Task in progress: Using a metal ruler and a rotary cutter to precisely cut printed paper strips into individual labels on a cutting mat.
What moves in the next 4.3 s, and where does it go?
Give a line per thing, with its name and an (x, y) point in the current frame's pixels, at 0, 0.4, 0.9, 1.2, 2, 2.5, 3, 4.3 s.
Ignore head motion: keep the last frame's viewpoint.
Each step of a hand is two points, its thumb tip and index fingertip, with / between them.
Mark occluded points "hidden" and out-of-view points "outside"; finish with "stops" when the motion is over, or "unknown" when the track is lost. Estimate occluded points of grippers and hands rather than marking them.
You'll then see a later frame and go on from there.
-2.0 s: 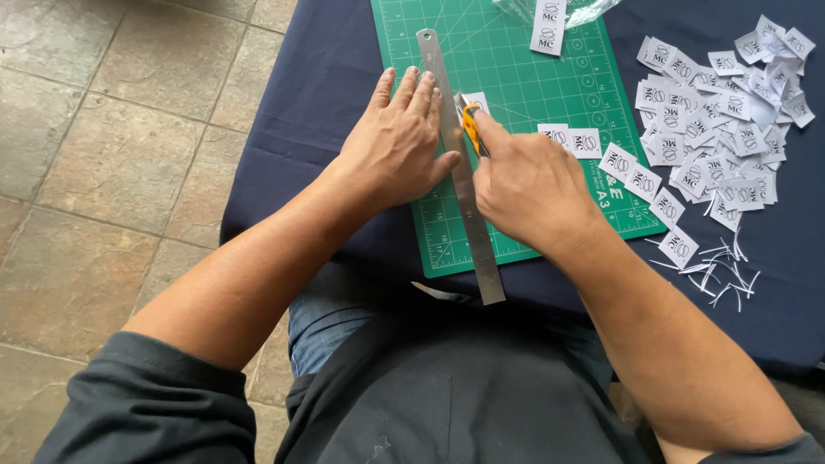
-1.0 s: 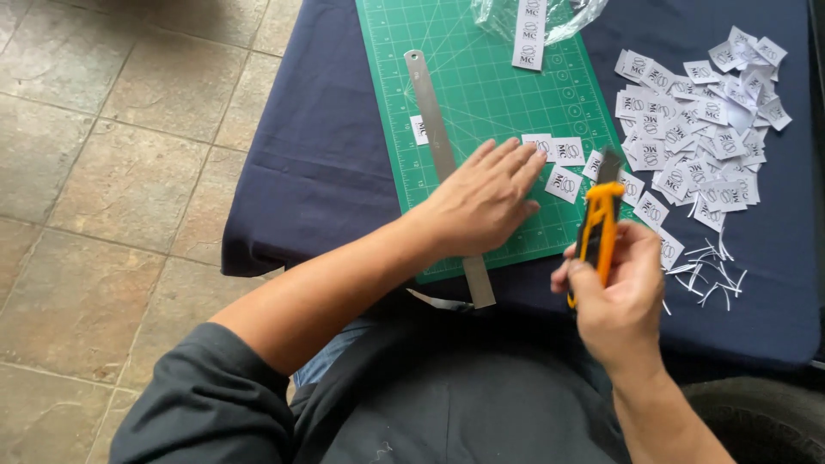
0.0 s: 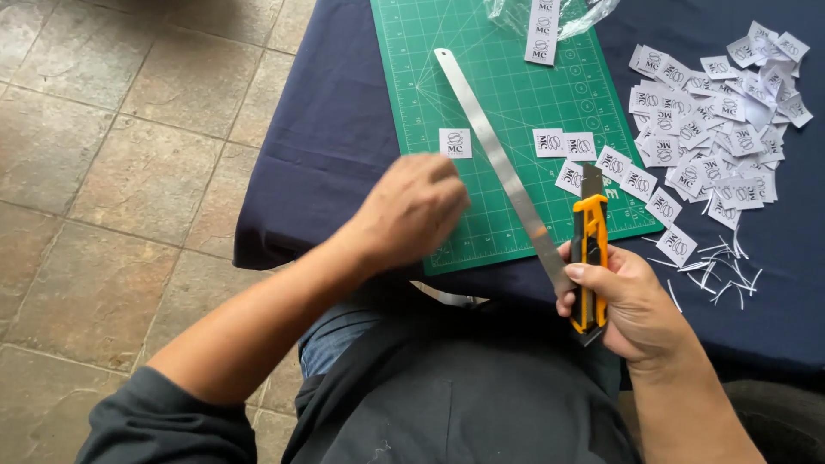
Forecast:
steel ruler: (508, 177) (522, 179) (477, 179) (460, 178) (452, 176) stops
orange and black utility knife: (590, 258) (599, 266) (551, 271) (516, 269) (481, 306) (520, 203) (480, 168) (480, 198)
left hand: (465, 195)/(446, 208) (465, 149)/(462, 143) (440, 169)/(424, 138) (446, 158)/(433, 125) (454, 184)/(441, 117) (456, 183)/(440, 114) (455, 184)/(439, 116) (436, 148)/(442, 115)
right hand: (568, 269)/(563, 255) (576, 276)/(573, 262) (524, 286)/(520, 269) (496, 296)/(506, 297) (470, 317)/(482, 264) (517, 225)/(524, 176) (486, 189)/(480, 143) (490, 228)/(482, 176)

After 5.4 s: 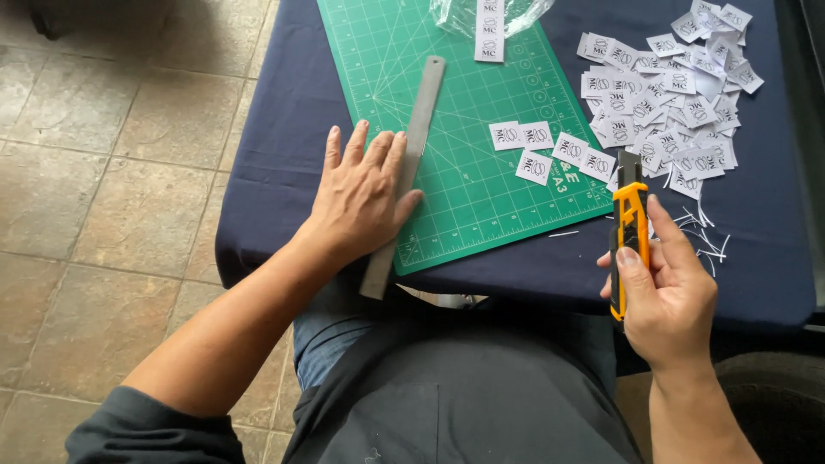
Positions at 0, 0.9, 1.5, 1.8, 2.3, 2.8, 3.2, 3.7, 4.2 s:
steel ruler: (406, 174) (385, 144) (361, 140) (355, 136) (351, 127) (346, 127) (347, 135) (348, 111) (352, 106)
orange and black utility knife: (629, 240) (598, 240) (594, 236) (594, 238) (592, 236) (590, 238) (588, 240) (590, 240) (595, 238)
thin white paper sliver: (386, 108) (386, 108) (386, 108) (386, 108) (386, 108) (386, 108) (386, 108) (386, 108) (423, 108)
left hand: (420, 196)/(401, 133) (381, 164)/(412, 141) (365, 150)/(351, 136) (368, 135)/(368, 134) (367, 130)/(369, 126) (363, 137)/(370, 138) (333, 131)/(324, 137) (351, 122)/(331, 109) (431, 138)/(417, 130)
right hand: (625, 254)/(649, 199) (593, 254)/(612, 201) (590, 249)/(609, 198) (590, 250)/(609, 198) (590, 251)/(609, 199) (587, 253)/(605, 200) (586, 252)/(605, 199) (586, 252)/(604, 200) (594, 249)/(610, 199)

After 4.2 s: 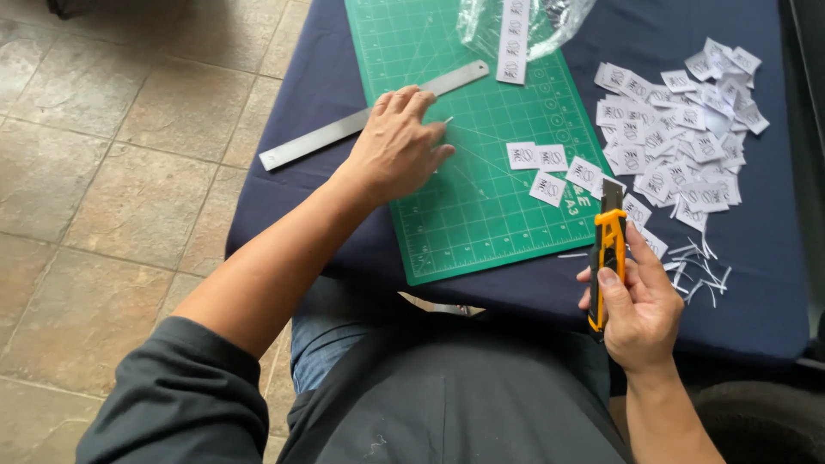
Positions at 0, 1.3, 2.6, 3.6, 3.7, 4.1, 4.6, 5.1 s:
orange and black utility knife: (607, 262) (664, 262) (669, 264) (813, 279) (797, 271) (771, 271) (763, 265) (760, 261)
thin white paper sliver: (446, 121) (618, 235) (618, 235) (618, 235) (618, 235) hidden hidden hidden
left hand: (451, 151)/(437, 142) (486, 200)/(478, 141) (675, 225)/(698, 121) (578, 296)/(599, 224) (584, 325)/(605, 242) (695, 298)/(706, 233) (524, 94)/(518, 61) (500, 49)/(495, 62)
right hand: (605, 272)/(624, 225) (668, 272)/(692, 225) (678, 270)/(696, 221) (824, 285)/outside (803, 276)/(810, 244) (779, 274)/(796, 231) (770, 272)/(777, 235) (765, 269)/(775, 233)

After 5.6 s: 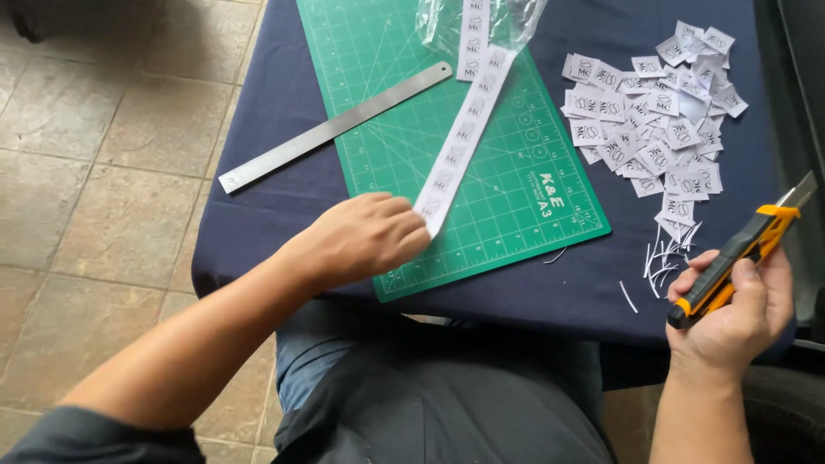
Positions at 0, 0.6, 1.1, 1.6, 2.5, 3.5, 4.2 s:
steel ruler: (338, 125) (328, 130) (310, 136) (492, 259) (595, 199) (467, 199) (472, 203)
orange and black utility knife: (737, 256) (699, 250) (682, 261) (618, 293) (707, 280) (542, 248) (492, 287)
printed paper label strip: (465, 139) (437, 177) (437, 177) (437, 177) (437, 177) (400, 172) (372, 177)
left hand: (422, 231)/(415, 239) (305, 175)/(283, 129) (260, 165)/(250, 165) (435, 219)/(406, 220) (350, 240)/(338, 188) (394, 186)/(383, 152) (406, 180)/(404, 148)
right hand: (741, 264)/(751, 222) (698, 256)/(694, 231) (640, 261)/(665, 251) (592, 296)/(586, 257) (643, 292)/(652, 282) (505, 284)/(520, 238) (496, 304)/(503, 248)

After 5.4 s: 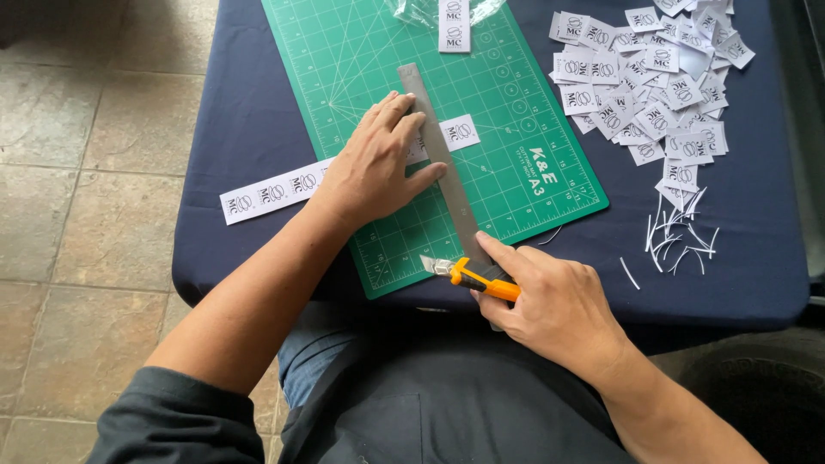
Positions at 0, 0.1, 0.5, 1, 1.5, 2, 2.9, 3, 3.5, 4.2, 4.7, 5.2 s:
steel ruler: (452, 189) (452, 190) (453, 190) (453, 190) (453, 189) (453, 191) (455, 193) (455, 195) (453, 193) (455, 193) (443, 190) (421, 202)
orange and black utility knife: (482, 281) (482, 281) (480, 281) (481, 281) (481, 280) (480, 280) (472, 153) (468, 155) (460, 155) (484, 196) (466, 271) (455, 278)
printed paper label strip: (349, 169) (349, 169) (332, 173) stops
left hand: (445, 173)/(422, 119) (445, 173)/(424, 118) (445, 173)/(425, 117) (445, 171)/(426, 118) (446, 172)/(425, 120) (446, 172)/(425, 121) (451, 181)/(431, 157) (450, 186)/(431, 157) (453, 191)/(433, 148) (453, 189)/(435, 146) (413, 197)/(393, 139) (415, 201)/(394, 140)
right hand: (480, 298)/(481, 236) (480, 299)/(482, 235) (485, 299)/(483, 235) (488, 297)/(483, 234) (489, 296)/(483, 235) (484, 297)/(482, 235) (485, 182)/(469, 134) (483, 185)/(467, 137) (471, 185)/(456, 143) (497, 226)/(479, 174) (463, 304)/(475, 261) (450, 309)/(452, 262)

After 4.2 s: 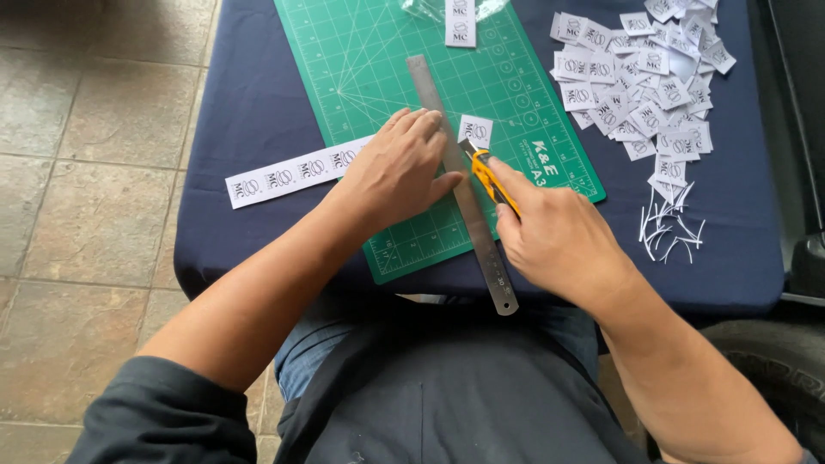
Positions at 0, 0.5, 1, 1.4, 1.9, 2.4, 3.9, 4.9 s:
steel ruler: (462, 183) (452, 178) (431, 189) stops
orange and black utility knife: (494, 184) (473, 258) (464, 263) (457, 169) (473, 175) (480, 176) (441, 156) (534, 171)
left hand: (461, 179)/(443, 136) (422, 185)/(403, 128) (424, 190)/(404, 129) (426, 191)/(403, 130) (425, 192)/(403, 130) (426, 193)/(404, 129) (423, 192)/(402, 131) (457, 194)/(430, 147)
right hand: (506, 213)/(488, 162) (470, 289)/(482, 248) (459, 293)/(461, 248) (468, 197)/(455, 146) (477, 196)/(475, 150) (484, 194)/(485, 150) (452, 187)/(433, 136) (536, 197)/(535, 136)

